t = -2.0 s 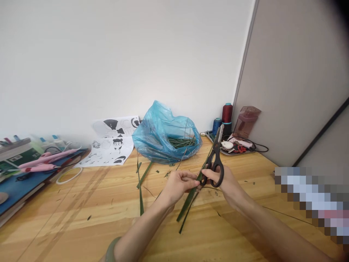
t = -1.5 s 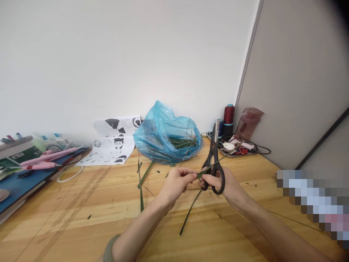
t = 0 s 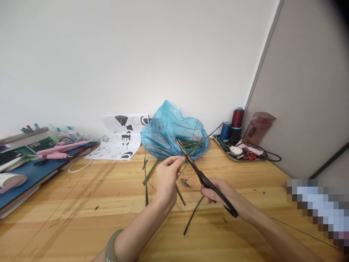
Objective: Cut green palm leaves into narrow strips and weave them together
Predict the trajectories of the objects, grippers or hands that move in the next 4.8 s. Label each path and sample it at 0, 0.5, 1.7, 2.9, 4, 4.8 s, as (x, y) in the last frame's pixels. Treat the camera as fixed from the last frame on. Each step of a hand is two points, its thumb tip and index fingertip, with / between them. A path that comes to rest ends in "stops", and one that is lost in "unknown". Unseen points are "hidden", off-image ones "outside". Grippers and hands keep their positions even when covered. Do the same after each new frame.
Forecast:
black-handled scissors: (203, 178) (205, 176) (208, 168) (205, 175) (202, 181) (204, 182)
green palm leaf strip: (179, 169) (177, 172) (185, 169) (170, 146) (168, 143) (168, 141)
left hand: (185, 157)/(184, 161) (187, 157)/(186, 159) (174, 157)/(173, 158) (183, 158)/(178, 158) (180, 155)/(177, 158) (179, 152)/(177, 156)
right hand: (200, 189)/(207, 195) (205, 188)/(218, 197) (202, 192)/(205, 188) (203, 187)/(205, 192) (204, 196)/(208, 202) (202, 196)/(209, 203)

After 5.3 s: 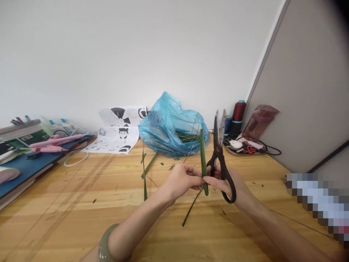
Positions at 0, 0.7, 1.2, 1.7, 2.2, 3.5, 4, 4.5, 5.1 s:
black-handled scissors: (219, 154) (240, 149) (238, 128) (211, 121) (212, 184) hidden (210, 184) (210, 184) (245, 152)
green palm leaf strip: (203, 162) (206, 177) (203, 162) (176, 144) (169, 136) (173, 139) (173, 140) (174, 140) (216, 172)
left hand: (208, 181)/(204, 181) (205, 188)/(203, 185) (207, 182)/(203, 179) (188, 154)/(187, 158) (184, 150)/(183, 155) (188, 153)/(185, 157) (187, 153)/(185, 158) (188, 154)/(184, 158) (209, 192)/(207, 191)
right hand: (204, 176)/(206, 175) (224, 155)/(227, 155) (220, 132)/(224, 133) (203, 132)/(207, 140) (207, 197)/(212, 201) unknown

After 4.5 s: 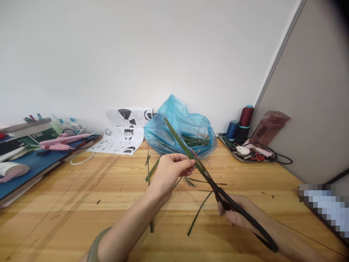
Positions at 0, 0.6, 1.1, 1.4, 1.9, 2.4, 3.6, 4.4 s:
black-handled scissors: (219, 192) (257, 161) (257, 163) (260, 166) (242, 168) (246, 167) (241, 170) (240, 167)
green palm leaf strip: (182, 144) (226, 180) (254, 205) (240, 208) (214, 187) (212, 182) (214, 185) (210, 180)
left hand: (197, 160)/(193, 164) (218, 201)/(216, 200) (214, 197)/(215, 201) (211, 183)/(206, 184) (210, 173)/(206, 180) (208, 174)/(211, 180) (218, 182)/(219, 188) (207, 175)/(206, 180)
right hand: (223, 211)/(228, 216) (231, 175)/(231, 174) (245, 195)/(242, 192) (234, 202)/(236, 193) (221, 198)/(226, 196) (220, 191)/(228, 192) (218, 188)/(226, 192) (220, 188)/(223, 187)

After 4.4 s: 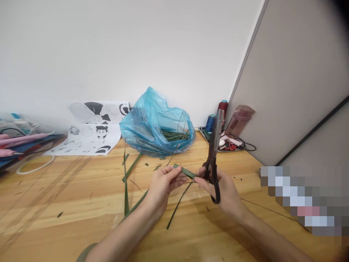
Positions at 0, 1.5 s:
black-handled scissors: (213, 156) (207, 152)
left hand: (184, 167)/(183, 172) (177, 175)/(176, 180)

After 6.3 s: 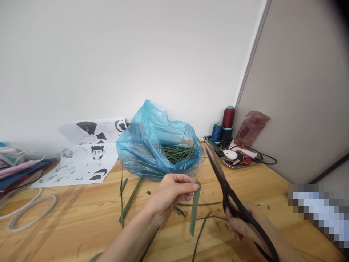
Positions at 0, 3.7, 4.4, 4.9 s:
black-handled scissors: (229, 194) (217, 209) (218, 211) (232, 182)
green palm leaf strip: (195, 207) (203, 206) (189, 205) (201, 221)
left hand: (201, 186)/(198, 185) (200, 184)/(196, 187) (197, 185)/(192, 186) (218, 212)/(215, 212)
right hand: (224, 217)/(231, 224) (223, 233)/(228, 238) (220, 233)/(236, 237) (217, 206)/(217, 208)

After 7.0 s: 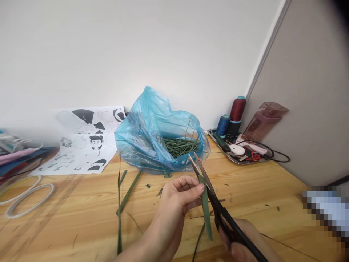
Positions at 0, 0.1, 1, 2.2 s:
black-handled scissors: hidden (220, 208) (231, 190) hidden
green palm leaf strip: (206, 206) (202, 206) (208, 213) (216, 213)
left hand: (205, 186)/(202, 188) (204, 186)/(200, 188) (213, 200)/(209, 197) (214, 195)/(210, 197)

